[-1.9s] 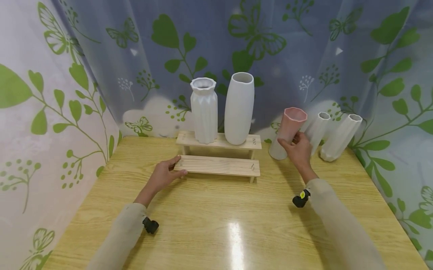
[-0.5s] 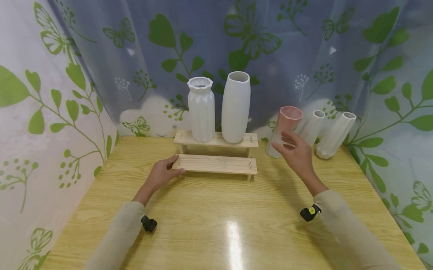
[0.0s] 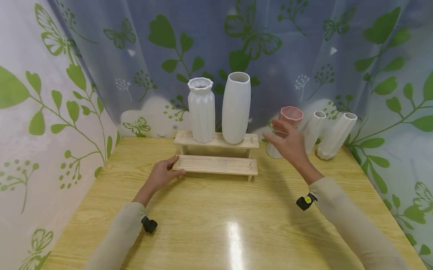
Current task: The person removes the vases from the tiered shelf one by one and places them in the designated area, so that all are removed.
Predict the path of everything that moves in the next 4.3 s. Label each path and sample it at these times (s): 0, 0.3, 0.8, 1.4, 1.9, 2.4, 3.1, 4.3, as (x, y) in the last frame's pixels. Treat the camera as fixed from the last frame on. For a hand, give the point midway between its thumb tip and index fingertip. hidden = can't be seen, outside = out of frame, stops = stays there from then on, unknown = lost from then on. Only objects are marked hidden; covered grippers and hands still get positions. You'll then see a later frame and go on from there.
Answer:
tall smooth white vase: (236, 108) (236, 108) (236, 108) (236, 108) (236, 108) (236, 108) (241, 110) (270, 118)
right hand: (265, 128) (259, 122) (250, 115) (239, 114) (237, 113) (237, 112) (241, 115) (267, 123)

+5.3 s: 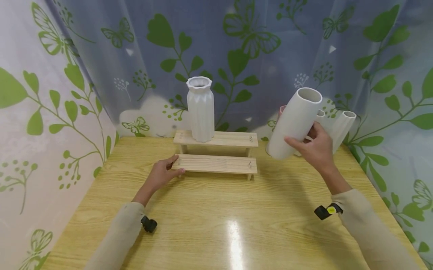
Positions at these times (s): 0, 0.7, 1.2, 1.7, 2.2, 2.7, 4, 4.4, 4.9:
tall smooth white vase: (294, 124) (311, 131) (323, 138) (330, 142) (334, 146) stops
right hand: (289, 129) (304, 135) (315, 142) (322, 145) (325, 149) (329, 149) (335, 146) (343, 147) (345, 145)

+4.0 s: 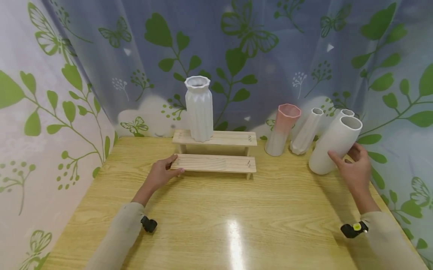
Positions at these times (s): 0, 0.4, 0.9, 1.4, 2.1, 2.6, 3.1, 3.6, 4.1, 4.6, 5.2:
right hand: (334, 145) (341, 145) (343, 143) (323, 139) (292, 137) (274, 130) (256, 128) (240, 126) (226, 121) (215, 117) (204, 112)

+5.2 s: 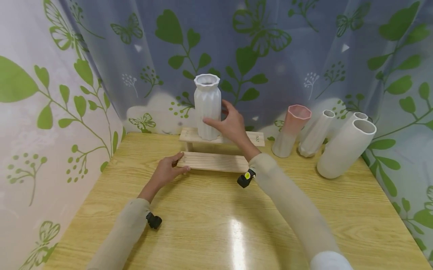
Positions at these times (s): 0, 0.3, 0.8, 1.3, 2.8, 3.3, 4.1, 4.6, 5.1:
ribbed white vase with scalloped rim: (208, 107) (208, 108) (208, 108) (209, 108) (244, 111) (258, 116) (285, 125) (296, 134) (303, 143)
right hand: (213, 110) (210, 110) (208, 109) (209, 109) (241, 114) (254, 119) (278, 127) (289, 135) (295, 144)

